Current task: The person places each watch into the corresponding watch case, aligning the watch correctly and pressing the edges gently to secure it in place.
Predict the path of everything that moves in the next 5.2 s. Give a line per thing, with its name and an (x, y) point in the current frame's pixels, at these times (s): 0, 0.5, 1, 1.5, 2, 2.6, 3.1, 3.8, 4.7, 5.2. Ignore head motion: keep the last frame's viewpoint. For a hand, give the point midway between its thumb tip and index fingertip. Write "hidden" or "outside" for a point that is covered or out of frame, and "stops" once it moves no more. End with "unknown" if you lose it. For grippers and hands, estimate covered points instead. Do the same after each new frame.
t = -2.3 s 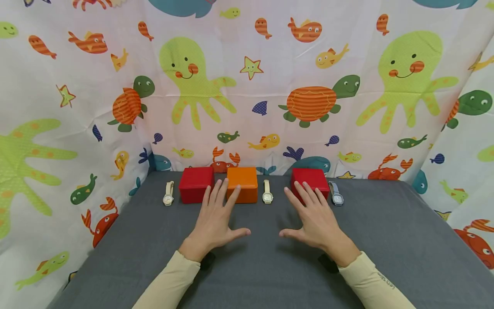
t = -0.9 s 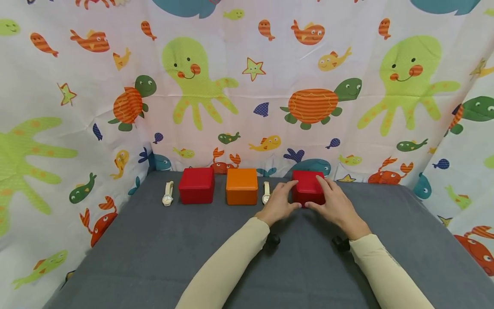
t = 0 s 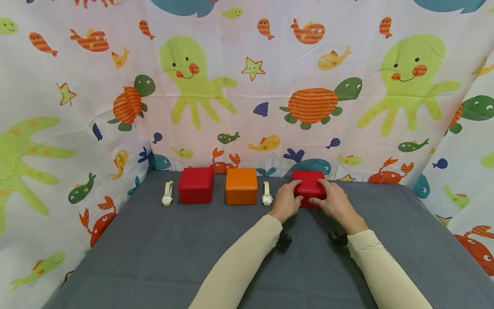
red watch case: (309, 188) (307, 191) (305, 199) (304, 207) (304, 208) (304, 209) (303, 209) (304, 207) stops
left hand: (303, 188) (301, 191) (298, 199) (296, 207) (292, 211) stops
right hand: (316, 190) (313, 194) (312, 203) (311, 213) (313, 213) (313, 212) (309, 215) (311, 220) (314, 196) (315, 178)

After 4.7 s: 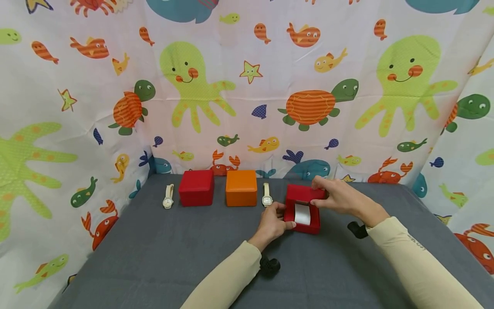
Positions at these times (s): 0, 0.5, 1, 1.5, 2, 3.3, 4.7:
left hand: (292, 215) (292, 215) (292, 215) (292, 213) (302, 208) (306, 212) (307, 207)
right hand: (313, 197) (314, 179) (313, 174) (316, 171) (335, 174) (336, 194) (334, 197)

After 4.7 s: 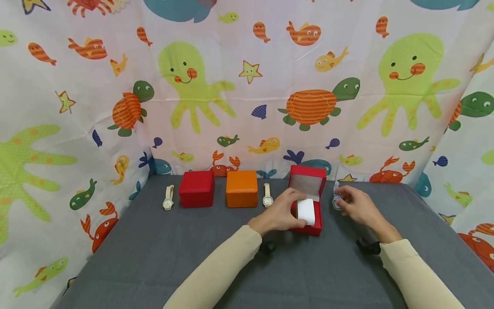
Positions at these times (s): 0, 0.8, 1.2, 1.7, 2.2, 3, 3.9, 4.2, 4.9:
blue-gray wristwatch: (337, 201) (327, 220) (313, 217) (304, 217) (295, 209) (295, 204) (294, 200) (293, 201) (294, 216)
white watch cushion: (306, 212) (301, 219) (297, 222) (293, 218) (285, 209) (285, 207) (283, 204) (282, 205) (287, 211)
left hand: (308, 208) (303, 215) (299, 217) (294, 214) (285, 206) (284, 206) (282, 203) (283, 203) (284, 208)
right hand: (336, 197) (323, 212) (309, 208) (299, 209) (294, 211) (295, 206) (296, 205) (296, 205) (296, 211)

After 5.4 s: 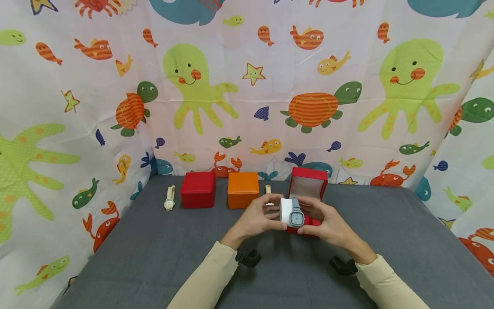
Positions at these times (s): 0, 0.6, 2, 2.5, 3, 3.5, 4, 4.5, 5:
blue-gray wristwatch: (296, 217) (293, 220) (295, 212) (294, 210) (300, 206) (304, 206) (305, 207) stops
white watch cushion: (289, 212) (292, 216) (293, 216) (293, 214) (300, 211) (304, 210) (305, 211) stops
left hand: (286, 210) (289, 214) (292, 214) (291, 211) (298, 207) (302, 207) (302, 208) stops
right hand: (298, 213) (295, 215) (296, 211) (298, 213) (304, 209) (307, 209) (309, 210) stops

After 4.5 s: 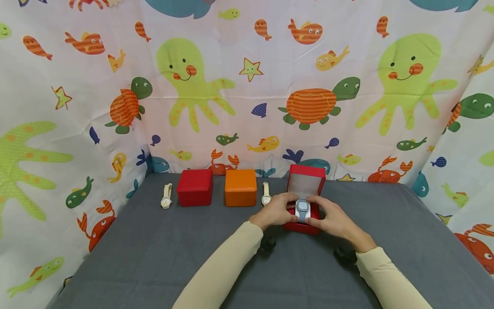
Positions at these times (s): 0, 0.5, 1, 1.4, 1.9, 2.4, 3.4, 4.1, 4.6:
left hand: (301, 208) (302, 209) (296, 209) (291, 212) stops
right hand: (306, 209) (306, 211) (319, 199) (324, 176) (316, 173) (316, 176) (315, 199) (313, 217) (313, 219)

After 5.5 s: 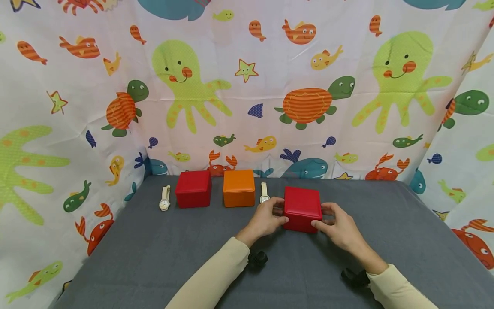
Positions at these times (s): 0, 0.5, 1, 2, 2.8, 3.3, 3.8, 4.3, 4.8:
red watch case: (303, 209) (314, 201) (323, 193) (327, 187) stops
left hand: (289, 209) (301, 200) (311, 192) (315, 189) (290, 201) (255, 198) (234, 188) stops
right hand: (317, 212) (329, 202) (337, 193) (343, 188) (323, 200) (282, 198) (259, 190) (252, 189) (251, 189)

